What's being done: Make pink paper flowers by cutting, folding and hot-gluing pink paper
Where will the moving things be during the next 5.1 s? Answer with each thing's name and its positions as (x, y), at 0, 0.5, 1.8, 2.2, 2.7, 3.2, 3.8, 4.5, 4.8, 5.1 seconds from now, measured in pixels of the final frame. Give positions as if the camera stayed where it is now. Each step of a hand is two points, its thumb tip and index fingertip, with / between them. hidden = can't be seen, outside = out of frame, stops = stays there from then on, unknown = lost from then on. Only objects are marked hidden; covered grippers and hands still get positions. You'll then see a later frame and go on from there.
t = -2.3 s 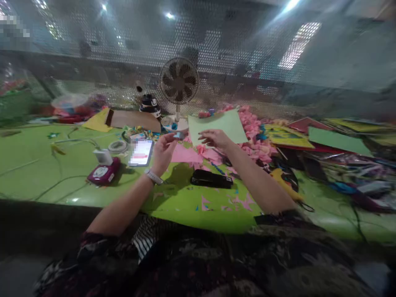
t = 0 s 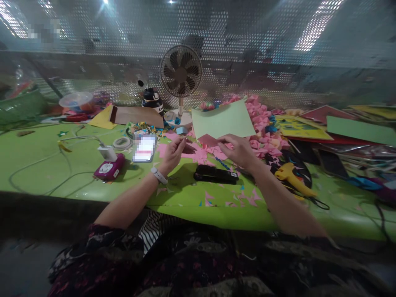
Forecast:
small pink paper piece: (209, 141) (198, 155) (198, 152) (200, 150) (199, 151) (199, 153) (202, 149) (200, 148) (203, 150) (200, 147)
left hand: (187, 139)/(189, 143) (195, 148)/(199, 144) (200, 157)/(200, 141) (200, 157)/(200, 140) (201, 159)/(201, 144) (200, 160)/(200, 144) (196, 154)/(194, 138) (195, 154)/(193, 139) (194, 153)/(193, 140) (191, 139)/(190, 142)
right hand: (219, 144)/(215, 143) (206, 159)/(200, 159) (202, 153)/(204, 155) (205, 148)/(211, 148) (202, 151)/(209, 155) (200, 155)/(207, 160) (205, 151)/(211, 157) (214, 146)/(217, 151) (209, 152)/(215, 155) (203, 149)/(206, 154)

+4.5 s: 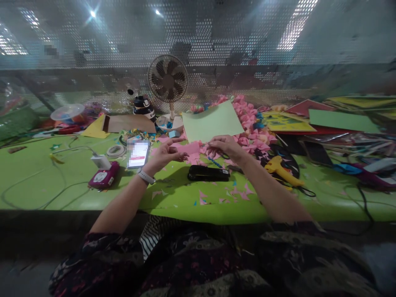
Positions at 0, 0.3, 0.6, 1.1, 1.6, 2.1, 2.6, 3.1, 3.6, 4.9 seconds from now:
left hand: (186, 155)/(184, 141) (185, 154)/(184, 142) (180, 141)/(181, 144) (187, 153)/(185, 154) (192, 158)/(193, 158) (192, 160)/(194, 160) (192, 160)/(194, 160) (190, 159)/(192, 160) (195, 160)/(194, 161) (196, 158)/(195, 162)
right hand: (203, 146)/(207, 150) (198, 151)/(205, 154) (193, 149)/(197, 154) (195, 160)/(188, 159) (191, 153)/(194, 156) stops

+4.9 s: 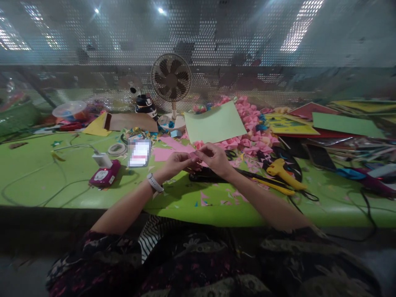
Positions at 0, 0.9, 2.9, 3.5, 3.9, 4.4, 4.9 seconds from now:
small pink paper piece: (194, 157) (193, 155) (188, 150) (184, 146) stops
black-handled scissors: (230, 154) (230, 154) (230, 150) (202, 157) stops
left hand: (198, 159)/(197, 163) (197, 157)/(197, 161) (189, 149)/(186, 152) (185, 144)/(184, 147) stops
right hand: (194, 153)/(199, 155) (193, 153)/(201, 159) (232, 158)/(237, 156) (196, 164)/(202, 160) stops

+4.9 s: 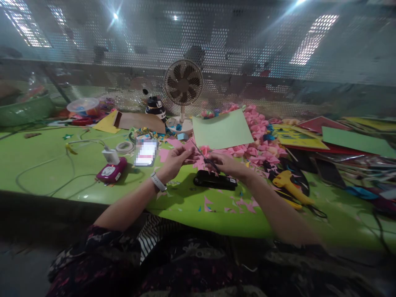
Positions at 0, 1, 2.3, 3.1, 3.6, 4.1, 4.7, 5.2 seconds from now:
right hand: (202, 168)/(206, 166) (201, 164)/(209, 166) (202, 164)/(210, 168) (202, 164)/(210, 169) (203, 165)/(210, 170) (203, 165)/(210, 170) (204, 165)/(212, 171) (206, 160)/(213, 164)

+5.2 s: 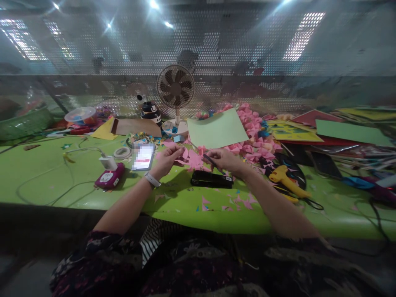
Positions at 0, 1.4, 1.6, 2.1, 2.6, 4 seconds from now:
small pink paper piece: (186, 153) (193, 156) (196, 154) (189, 160) (182, 174) (182, 174)
black-handled scissors: (205, 158) (218, 164) stops
left hand: (185, 149)/(183, 153) (191, 153)/(188, 150) (190, 153)/(189, 150) (188, 160)/(186, 157) (177, 158)/(173, 163) (175, 157)/(176, 158)
right hand: (201, 160)/(208, 164) (192, 162)/(196, 165) (197, 154)/(200, 159) (208, 152)/(209, 155) (208, 157)/(208, 158) (231, 150)/(228, 151)

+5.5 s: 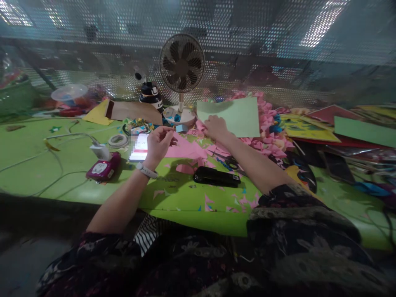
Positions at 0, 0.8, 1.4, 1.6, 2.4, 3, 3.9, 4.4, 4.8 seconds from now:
rectangular pink paper strip: (180, 140) (180, 140) hidden hidden (175, 139) (176, 105) (194, 143) (196, 146) (195, 147)
narrow pink paper scrap: (200, 125) (195, 117) (172, 132) (173, 131) hidden hidden hidden hidden hidden
left hand: (173, 130)/(173, 131) (162, 120)/(163, 122) (165, 123)/(166, 124) (168, 125)/(168, 127) (171, 128)/(171, 129) (171, 127)/(169, 127) (197, 148)/(196, 147) (190, 141)/(196, 143) (194, 145)/(197, 146)
right hand: (203, 128)/(204, 125) (192, 137)/(194, 136) (178, 140)/(177, 138) (179, 136)/(178, 130) (181, 145)/(181, 141) (186, 119)/(183, 115) (200, 152)/(203, 159) stops

